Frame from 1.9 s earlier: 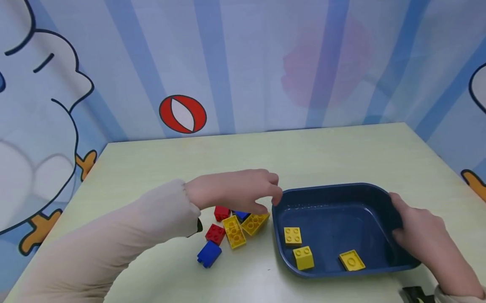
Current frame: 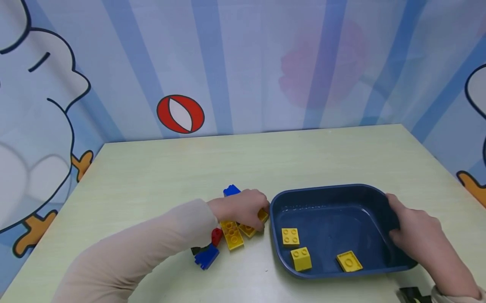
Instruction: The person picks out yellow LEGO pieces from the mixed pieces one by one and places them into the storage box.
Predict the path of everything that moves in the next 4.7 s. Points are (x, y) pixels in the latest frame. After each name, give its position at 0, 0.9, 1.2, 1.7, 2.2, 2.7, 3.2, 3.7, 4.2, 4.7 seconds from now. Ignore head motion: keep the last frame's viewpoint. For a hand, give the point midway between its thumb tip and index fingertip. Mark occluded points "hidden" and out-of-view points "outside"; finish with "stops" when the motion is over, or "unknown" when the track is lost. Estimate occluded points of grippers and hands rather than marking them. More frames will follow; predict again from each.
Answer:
long yellow LEGO piece: (254, 222) (259, 207) (259, 203) (267, 196) (282, 199) (305, 216) (322, 236) (324, 241) (324, 245) (323, 246)
left hand: (267, 216) (270, 201) (271, 198) (279, 192) (292, 197) (314, 213) (330, 234) (332, 241) (332, 245) (330, 247)

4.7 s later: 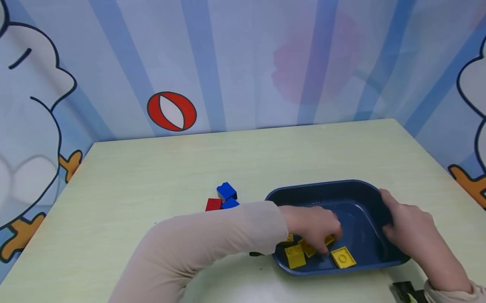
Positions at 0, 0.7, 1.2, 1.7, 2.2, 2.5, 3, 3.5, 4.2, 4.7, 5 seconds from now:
long yellow LEGO piece: (218, 242) (218, 242) (218, 242) (218, 242) (218, 242) (218, 242) (218, 242) (220, 238) (219, 240) (219, 239) (224, 224)
left hand: (324, 244) (325, 240) (312, 232) (294, 225) (268, 221) (251, 228) (235, 235) (235, 234) (236, 238) (237, 236) (242, 220)

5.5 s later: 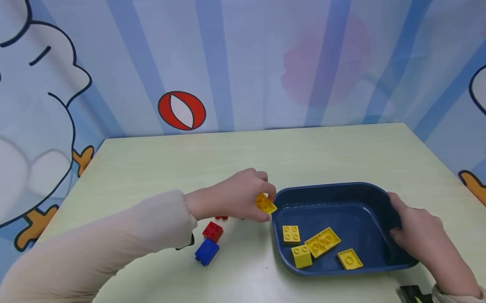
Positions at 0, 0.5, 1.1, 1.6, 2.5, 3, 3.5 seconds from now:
long yellow LEGO piece: (264, 202) (292, 210) (310, 219) (311, 222) (310, 225) stops
left hand: (268, 208) (291, 215) (307, 225) (309, 228) (308, 231) stops

